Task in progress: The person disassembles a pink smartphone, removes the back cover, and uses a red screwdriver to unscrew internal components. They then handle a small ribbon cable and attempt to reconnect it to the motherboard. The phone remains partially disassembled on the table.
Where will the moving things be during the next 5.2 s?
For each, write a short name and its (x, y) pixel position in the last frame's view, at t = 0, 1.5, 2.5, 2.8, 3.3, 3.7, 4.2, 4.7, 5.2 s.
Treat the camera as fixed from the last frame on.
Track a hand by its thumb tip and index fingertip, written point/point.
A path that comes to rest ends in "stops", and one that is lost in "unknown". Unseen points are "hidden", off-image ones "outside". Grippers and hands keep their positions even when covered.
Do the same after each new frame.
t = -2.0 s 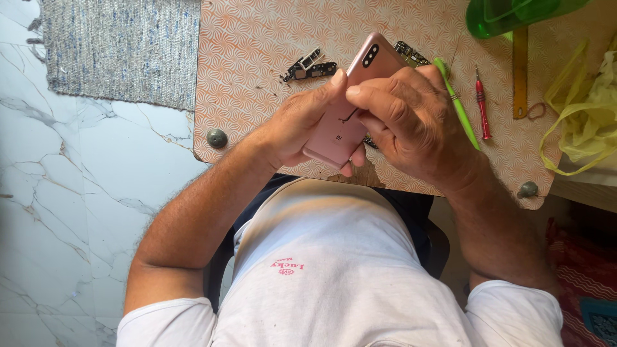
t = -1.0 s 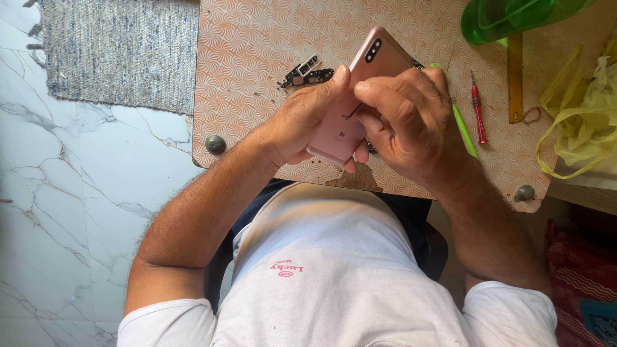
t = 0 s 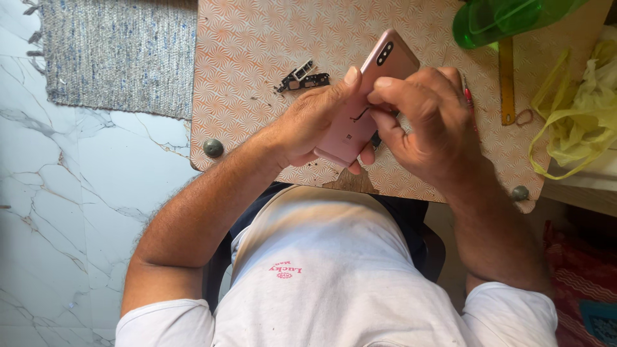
pink phone back cover: (363, 100) (371, 91) (308, 60) (285, 54) (255, 11) (244, 31) stops
thin black antenna cable: (362, 114) (367, 109) (421, 141) (409, 134) (403, 127) (399, 121) (393, 114) (389, 112) (387, 106)
left hand: (344, 68)/(383, 109) (356, 66)/(383, 102) (276, 22)/(342, 32) (258, 29)/(321, 26) (265, 45)/outside (293, 56)/(286, 24) (389, 125)/(385, 112) (383, 123)/(382, 114) (367, 102)/(366, 105)
right hand: (376, 107)/(388, 93) (379, 91)/(382, 89) (453, 130)/(520, 81) (440, 125)/(498, 75) (425, 113)/(472, 64) (415, 115)/(452, 62) (406, 113)/(438, 60) (399, 112)/(429, 59) (411, 119)/(442, 68)

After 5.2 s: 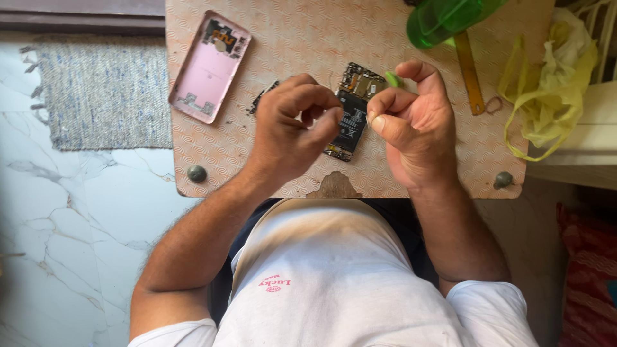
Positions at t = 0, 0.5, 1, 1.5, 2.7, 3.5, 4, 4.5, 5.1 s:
thin black antenna cable: (355, 114) (365, 120) (376, 126) (386, 132) (397, 133) (392, 133) (391, 132) (390, 130) (387, 134)
left hand: (335, 113)/(335, 116) (333, 120)/(326, 129) (357, 137)/(351, 138) (376, 148)/(371, 148) (387, 152)/(382, 152) (383, 151)/(378, 151) (377, 144)/(374, 145) (386, 136)/(385, 135) (388, 142)/(381, 144)
right hand: (379, 123)/(402, 71) (474, 172)/(489, 163) (506, 183)/(520, 189) (496, 192)/(516, 198) (511, 189)/(532, 179) (498, 214)/(524, 204) (509, 199)/(533, 181) (389, 155)/(409, 131) (392, 140)/(394, 131)

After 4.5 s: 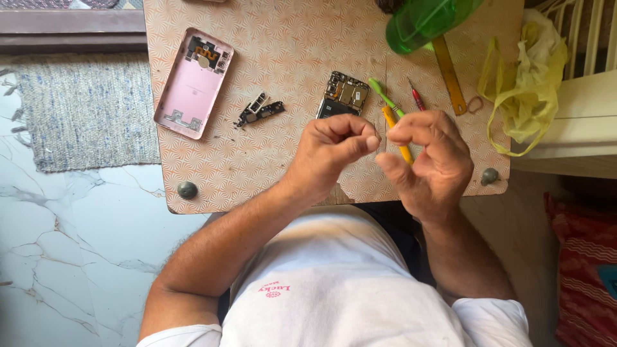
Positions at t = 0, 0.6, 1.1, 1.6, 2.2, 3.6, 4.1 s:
thin black antenna cable: (377, 135) (375, 140) (358, 136) (360, 148) (353, 159) (359, 185) (384, 152)
left hand: (374, 141)/(373, 140) (376, 147)/(369, 149) (356, 130)/(354, 130) (363, 132)/(366, 133) (357, 131)/(361, 140) (368, 168)/(372, 179) (366, 173)/(365, 180)
right hand: (378, 160)/(395, 135) (380, 145)/(381, 136) (375, 151)/(379, 143) (361, 171)/(366, 162) (359, 176)/(367, 170) (380, 165)/(374, 163) (415, 128)/(408, 130)

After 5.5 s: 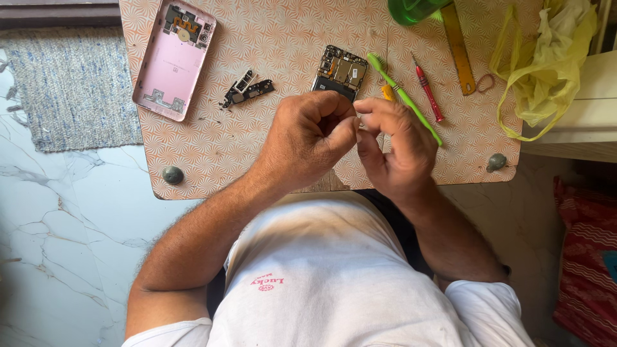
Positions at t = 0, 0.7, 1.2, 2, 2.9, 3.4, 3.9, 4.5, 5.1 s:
opened phone body with black battery: (335, 88) (335, 88) (335, 88) (331, 92) (326, 95) (334, 127) (331, 144) (329, 142) (332, 146)
thin black antenna cable: (359, 123) (359, 129) (355, 138) (337, 140) (334, 141) (351, 152) (371, 165) (367, 147) (369, 150)
left hand: (350, 123)/(347, 128) (349, 140)/(345, 134) (346, 130)/(324, 107) (338, 99)/(302, 66) (324, 88)/(305, 83) (325, 116)/(330, 100) (331, 144)/(333, 112) (334, 143)/(331, 115) (339, 140)/(337, 119)
right hand: (357, 125)/(368, 117) (360, 141)/(365, 125) (362, 142)/(365, 134) (345, 146)/(344, 143) (339, 148)/(337, 145) (371, 147)/(373, 136) (372, 150)/(376, 135) (373, 149)/(378, 136) (372, 155)/(379, 144)

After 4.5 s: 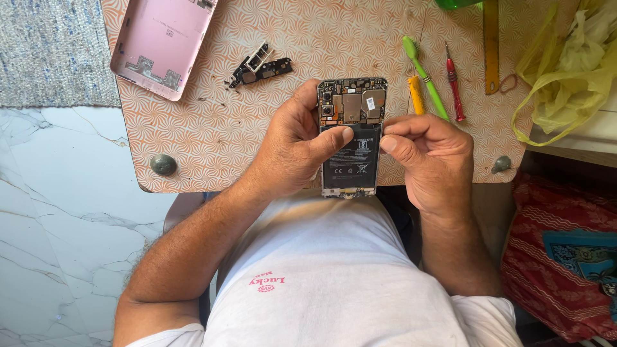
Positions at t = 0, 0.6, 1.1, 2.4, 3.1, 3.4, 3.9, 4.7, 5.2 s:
opened phone body with black battery: (352, 138) (354, 142) (354, 139) (346, 154) (308, 148) (300, 146) (321, 146) (329, 152) (332, 149)
thin black antenna cable: (382, 140) (382, 143) (383, 141) hidden (359, 133) (359, 133) hidden hidden (375, 144)
left hand: (348, 134)/(347, 102) (354, 132)/(352, 107) (357, 120)/(353, 105) (357, 127)/(362, 112) (311, 114)/(324, 95) (305, 110)/(316, 88) (334, 114)/(341, 98) (345, 116)/(352, 101) (350, 119)/(355, 101)
right hand: (387, 143)/(395, 129) (385, 148)/(393, 137) (384, 147)/(394, 137) (389, 145)/(393, 132) (371, 128)/(379, 115) (358, 118)/(366, 106) (354, 111)/(365, 107) (381, 113)/(385, 112) (387, 135)/(379, 139)

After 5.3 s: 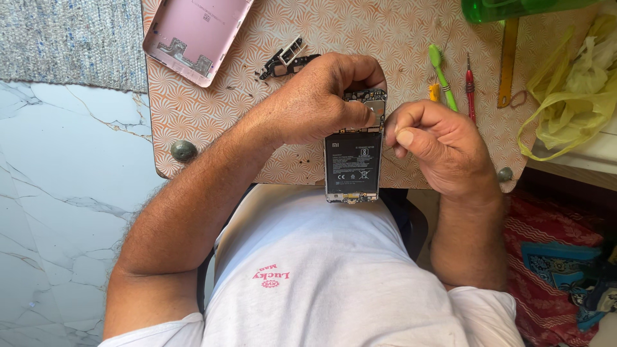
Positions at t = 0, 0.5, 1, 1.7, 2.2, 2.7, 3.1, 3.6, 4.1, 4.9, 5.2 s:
thin black antenna cable: (393, 145) (397, 170) (391, 166) (396, 167) (394, 166) (391, 158) (392, 155) (395, 156) (397, 167) stops
left hand: (371, 119)/(378, 101) (368, 121)/(377, 104) (368, 122)/(376, 108) (372, 119)/(382, 109) (368, 121)/(380, 110) (369, 123)/(377, 105) (377, 122)/(384, 104) (380, 123)/(386, 106) (382, 121)/(386, 108) (380, 125)/(384, 114) (380, 129)/(385, 113)
right hand: (409, 135)/(395, 138) (398, 139)/(396, 130) (400, 146)/(409, 126) (405, 146)/(421, 129) (400, 144)/(418, 125) (393, 136)/(417, 123) (394, 132)/(418, 121) (396, 133)/(423, 124) (398, 139)/(427, 131) stops

